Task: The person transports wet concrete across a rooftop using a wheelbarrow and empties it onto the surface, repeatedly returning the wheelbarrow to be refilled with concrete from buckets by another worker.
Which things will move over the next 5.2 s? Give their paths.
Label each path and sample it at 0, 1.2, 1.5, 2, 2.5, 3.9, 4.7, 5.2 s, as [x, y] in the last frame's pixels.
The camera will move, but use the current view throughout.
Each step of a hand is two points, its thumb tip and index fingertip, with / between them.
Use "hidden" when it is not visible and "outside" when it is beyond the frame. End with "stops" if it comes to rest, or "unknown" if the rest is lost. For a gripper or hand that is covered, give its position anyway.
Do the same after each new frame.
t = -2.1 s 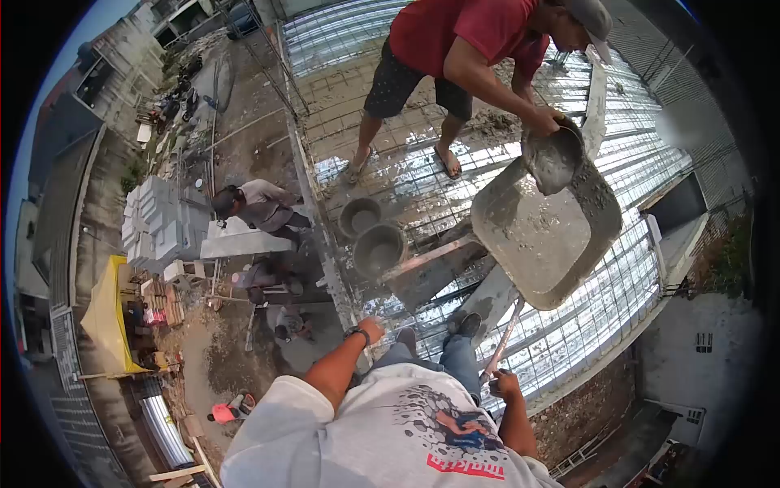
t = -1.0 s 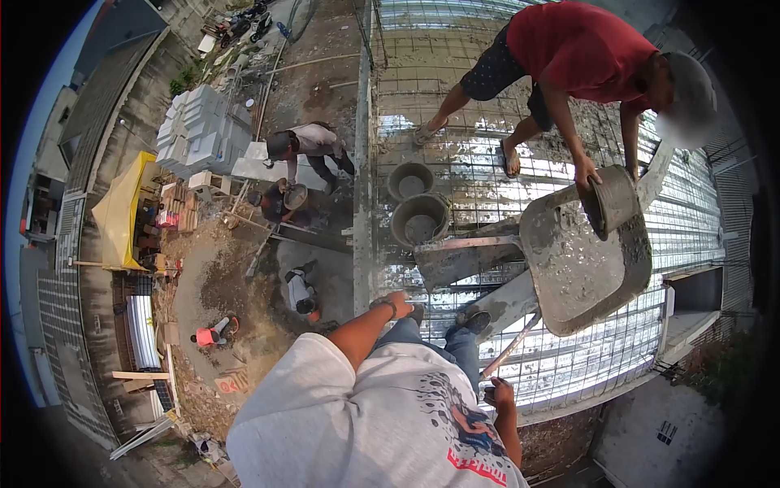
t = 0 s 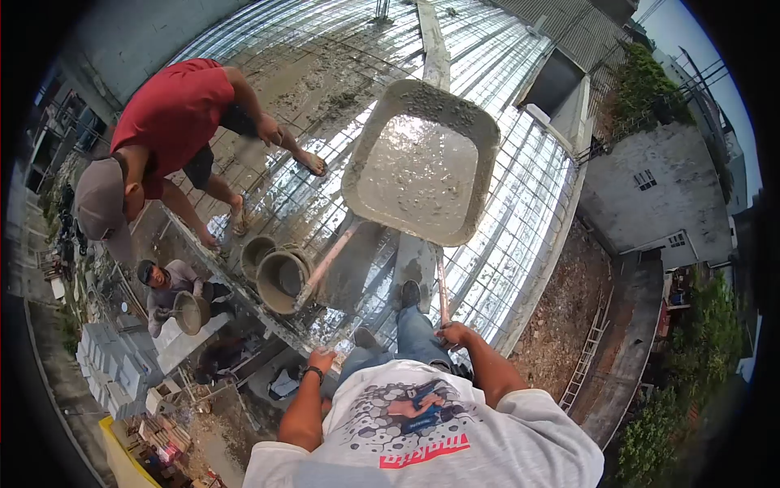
left hand: [336, 354]/[326, 350] [340, 337]/[335, 332] [340, 341]/[336, 335] [333, 342]/[331, 337] [334, 350]/[333, 347] [338, 349]/[335, 348] [338, 347]/[336, 344] [340, 345]/[338, 341]
right hand: [435, 334]/[438, 335] [446, 335]/[451, 342] [441, 334]/[445, 340] [441, 337]/[443, 340] [439, 336]/[443, 339] [442, 333]/[448, 340] [445, 334]/[451, 344] [453, 339]/[457, 347]

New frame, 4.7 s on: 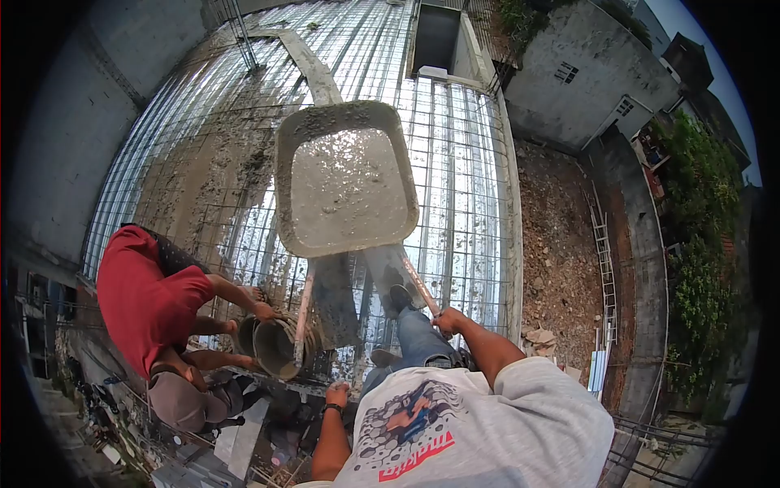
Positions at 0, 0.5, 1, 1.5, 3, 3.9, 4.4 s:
left hand: [346, 383]/[344, 380] [347, 380]/[345, 378] [349, 349]/[340, 351] [357, 342]/[350, 347] [343, 403]/[343, 406] [336, 405]/[336, 404] [323, 390]/[322, 391]
right hand: [431, 323]/[442, 329] [440, 324]/[449, 328] [433, 289]/[439, 291] [409, 263]/[412, 266] [386, 304]/[391, 301] [384, 311]/[386, 311] [415, 319]/[419, 322]

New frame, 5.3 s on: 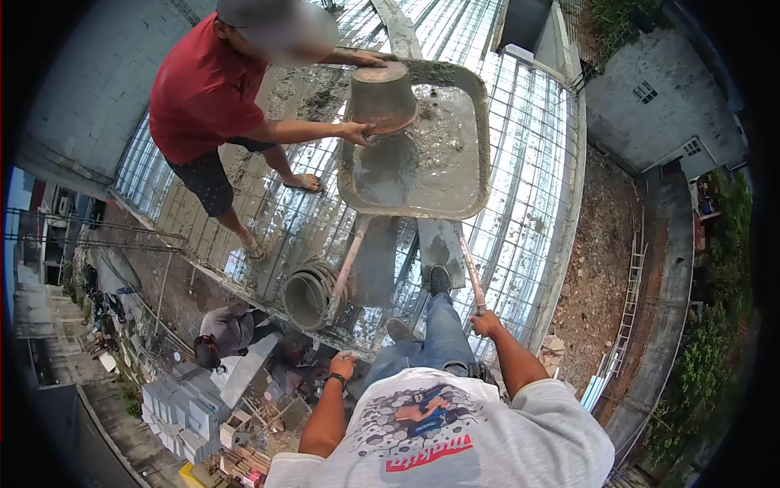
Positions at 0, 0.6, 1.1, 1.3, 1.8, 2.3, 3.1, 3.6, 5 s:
left hand: [355, 355]/[352, 352] [345, 321]/[321, 314] [347, 298]/[328, 302] [353, 291]/[332, 296] [359, 259]/[338, 268] [353, 214]/[338, 221] [373, 109]/[364, 119] [377, 48]/[366, 59] outside
right hand: [470, 319]/[472, 322] [477, 319]/[489, 321] [475, 308]/[480, 320] [483, 300]/[489, 311] [501, 251]/[510, 267] [495, 200]/[503, 211] [498, 118]/[505, 126] [477, 46]/[486, 53] outside

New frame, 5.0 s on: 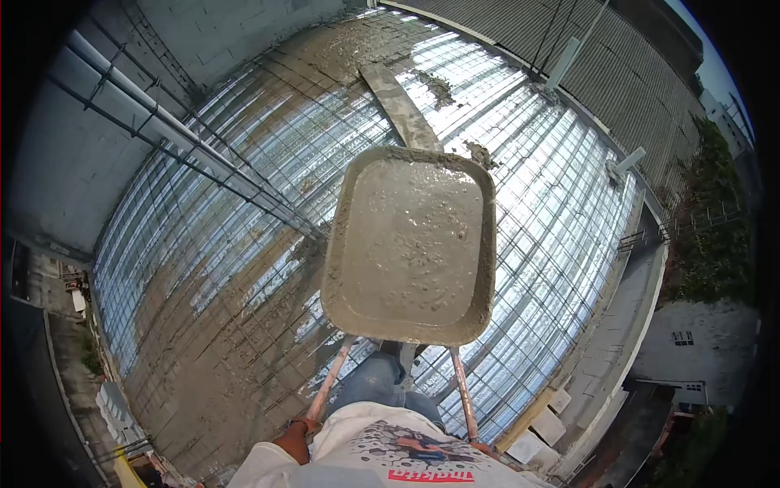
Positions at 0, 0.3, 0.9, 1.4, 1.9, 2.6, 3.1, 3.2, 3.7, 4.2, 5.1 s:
left hand: [319, 424]/[305, 424] [336, 376]/[331, 378] [372, 262]/[369, 265] [381, 117]/[378, 133] outside outside outside outside outside outside [366, 8]/[377, 14]
right hand: [461, 442]/[470, 447] [486, 389]/[496, 393] [516, 202]/[527, 207] [498, 95]/[510, 99] outside outside outside outside outside outside outside

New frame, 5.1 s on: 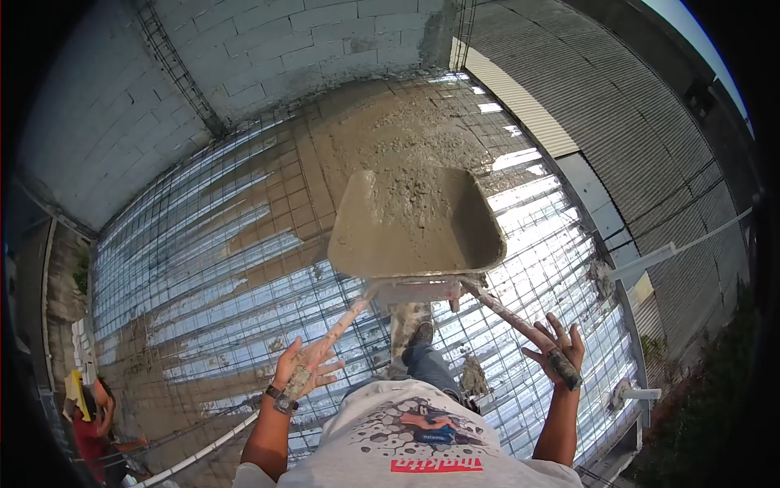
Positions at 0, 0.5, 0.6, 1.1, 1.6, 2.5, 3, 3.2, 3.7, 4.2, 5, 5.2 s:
left hand: [300, 339]/[328, 341] [300, 454]/[293, 453] [298, 466]/[291, 466] outside outside outside outside unknown
right hand: [579, 324]/[551, 316] [488, 464]/[482, 451] [477, 486]/[474, 471] outside outside unknown

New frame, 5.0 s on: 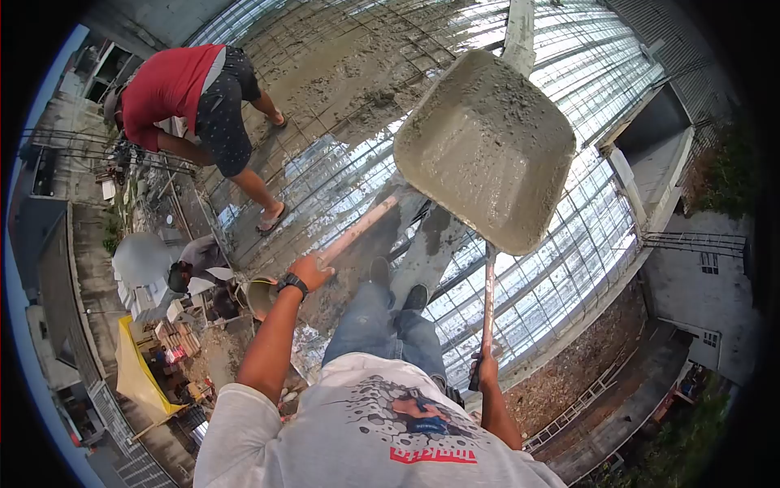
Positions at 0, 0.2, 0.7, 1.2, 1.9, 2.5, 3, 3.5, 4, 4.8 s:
left hand: [332, 272]/[317, 258] [305, 301]/[291, 286] [262, 331]/[254, 319] [257, 357]/[247, 348] [268, 354]/[264, 346] [256, 370]/[253, 363] [252, 368]/[250, 364] [251, 363]/[247, 361] [250, 373]/[248, 369] [251, 376]/[250, 372]
right hand: [489, 345]/[474, 358] [454, 369]/[440, 380] [382, 397]/[372, 403] [356, 413]/[353, 416] [363, 405]/[366, 409] [351, 406]/[353, 406] [366, 420]/[370, 420] [357, 426]/[362, 425] [360, 415]/[367, 414] [342, 409]/[348, 408]

